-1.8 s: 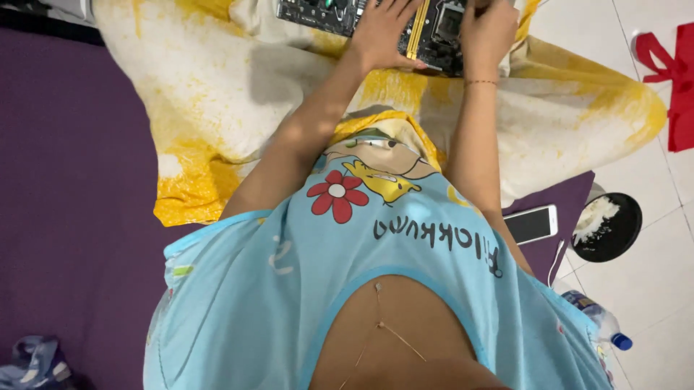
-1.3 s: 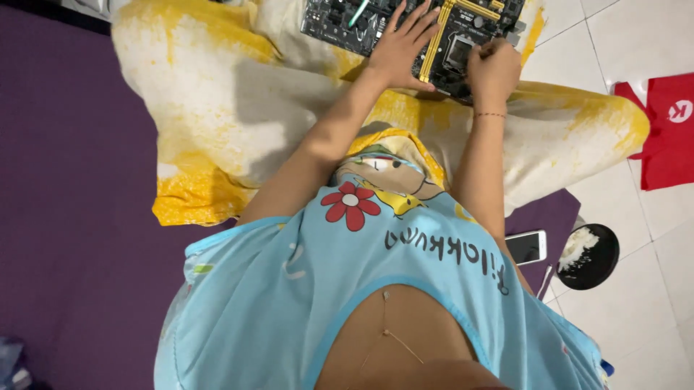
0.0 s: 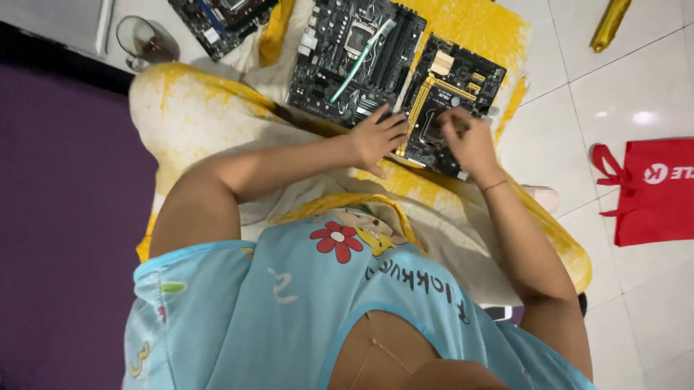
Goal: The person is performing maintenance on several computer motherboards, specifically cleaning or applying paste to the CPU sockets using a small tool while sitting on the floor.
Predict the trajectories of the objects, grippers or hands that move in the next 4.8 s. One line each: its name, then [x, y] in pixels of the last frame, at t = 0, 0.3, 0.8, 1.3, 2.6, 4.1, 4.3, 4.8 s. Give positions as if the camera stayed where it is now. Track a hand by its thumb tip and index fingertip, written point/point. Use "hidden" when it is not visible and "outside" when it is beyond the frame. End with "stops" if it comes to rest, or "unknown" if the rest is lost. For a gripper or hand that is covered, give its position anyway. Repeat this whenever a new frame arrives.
small dark-handled brush: [458, 124] [462, 123] [440, 131] [461, 119] [456, 119] [468, 110] [459, 114] [447, 118]
right hand: [443, 123]/[439, 119] [450, 118]/[438, 119] [431, 131]/[431, 126] [453, 111]/[445, 114] [445, 109]/[436, 113] [457, 98]/[446, 102] [449, 103]/[435, 108] [438, 111]/[431, 114]

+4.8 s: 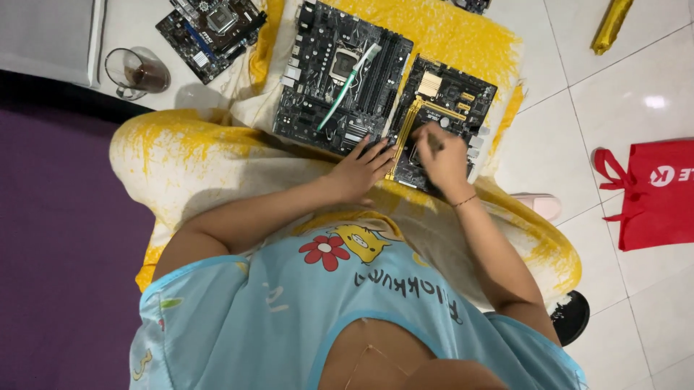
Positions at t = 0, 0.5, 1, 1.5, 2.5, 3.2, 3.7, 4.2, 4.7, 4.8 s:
small dark-handled brush: [432, 141] [453, 127] [445, 132] [438, 136] [453, 131] [456, 131] [441, 141] [430, 144] [455, 129] [455, 129]
left hand: [370, 202]/[394, 160] [526, 271]/[571, 325] [425, 339]/[444, 384] [550, 359]/[624, 377] [365, 207]/[393, 167] stops
right hand: [422, 134]/[415, 137] [440, 125]/[433, 127] [434, 125]/[423, 132] [427, 129]/[424, 131] [444, 121]/[433, 126] [445, 123]/[438, 126] [427, 131]/[419, 135] [418, 136]/[417, 138] [444, 120]/[437, 124] [444, 121]/[438, 125]

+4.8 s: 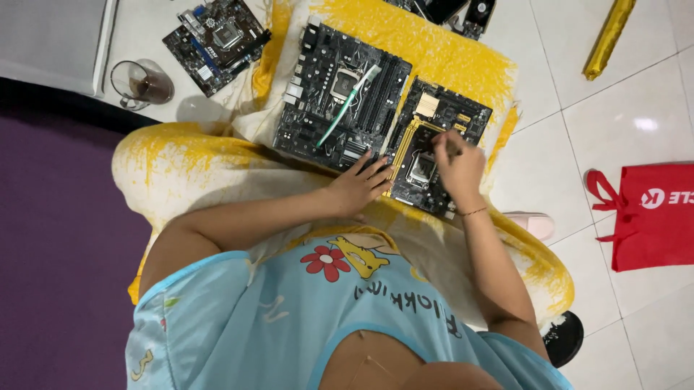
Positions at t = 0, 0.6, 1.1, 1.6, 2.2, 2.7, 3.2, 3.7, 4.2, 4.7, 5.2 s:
small dark-handled brush: [451, 147] [432, 157] [452, 148] [450, 147] [439, 155] [457, 143] [450, 147] [431, 158] [434, 158] [453, 147] [456, 144]
right hand: [441, 139]/[435, 143] [422, 150]/[417, 152] [440, 140]/[439, 140] [438, 141]/[431, 141] [425, 145]/[423, 146] [447, 133]/[440, 139] [437, 140]/[431, 141] [420, 151]/[415, 154] [423, 149]/[417, 150] [439, 138]/[432, 141] [443, 136]/[437, 139]

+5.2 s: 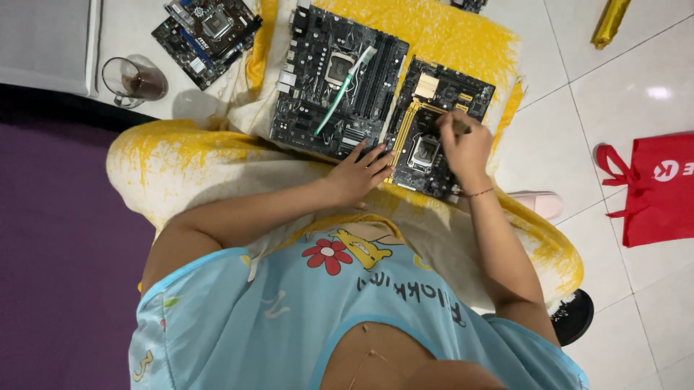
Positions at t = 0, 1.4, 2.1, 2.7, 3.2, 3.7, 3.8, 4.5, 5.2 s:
small dark-handled brush: [459, 127] [443, 137] [446, 136] [435, 141] [422, 147] [443, 139] [454, 132] [447, 135] [444, 138]
right hand: [445, 120]/[438, 123] [431, 136]/[431, 135] [432, 134]/[438, 139] [426, 137]/[427, 137] [414, 142]/[415, 144] [430, 129]/[427, 131] [439, 123]/[433, 126] [437, 126]/[431, 127] [431, 129]/[424, 134]

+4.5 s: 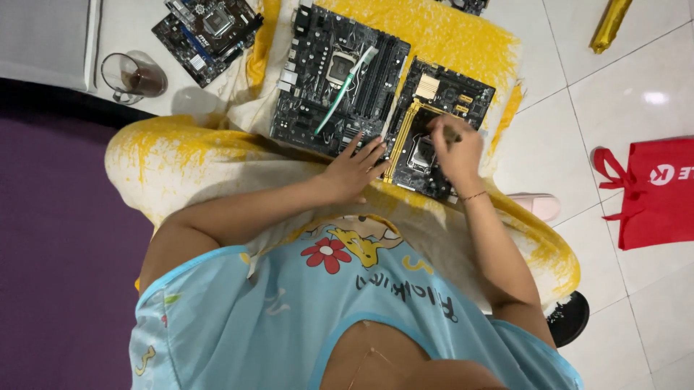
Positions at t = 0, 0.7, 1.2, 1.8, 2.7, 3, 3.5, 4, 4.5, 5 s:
small dark-handled brush: [448, 133] [445, 137] [455, 129] [441, 138] [454, 129] [438, 139] [448, 134] [458, 128] [442, 138] [426, 149]
right hand: [437, 124]/[432, 126] [432, 127]/[424, 133] [443, 119]/[432, 123] [428, 128]/[421, 134] [444, 117]/[432, 124] [425, 131]/[418, 137] [437, 124]/[430, 127] [446, 116]/[434, 122] [431, 125]/[423, 134] [415, 139]/[414, 146]

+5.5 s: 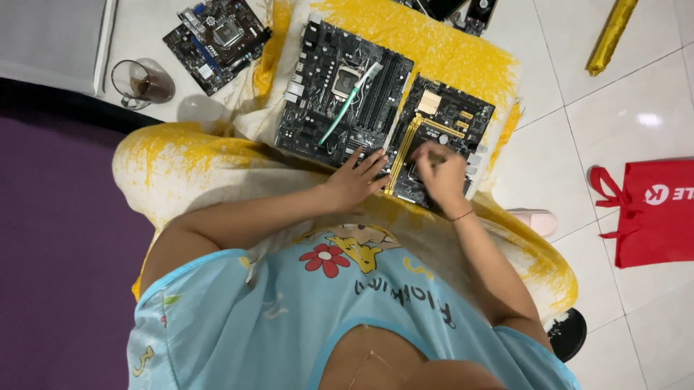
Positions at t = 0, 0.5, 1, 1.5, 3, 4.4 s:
small dark-handled brush: [433, 159] [442, 152] [445, 149] [440, 150] [453, 143] [441, 154]
left hand: [361, 213]/[390, 176] [363, 212]/[390, 176] [362, 212]/[390, 175] [362, 212]/[390, 176] [363, 210]/[389, 175] [373, 206]/[391, 185]
right hand: [420, 151]/[417, 155] [428, 144]/[420, 150] [433, 138]/[424, 146] [430, 142]/[420, 151] [442, 135]/[431, 139] [428, 146]/[423, 139]

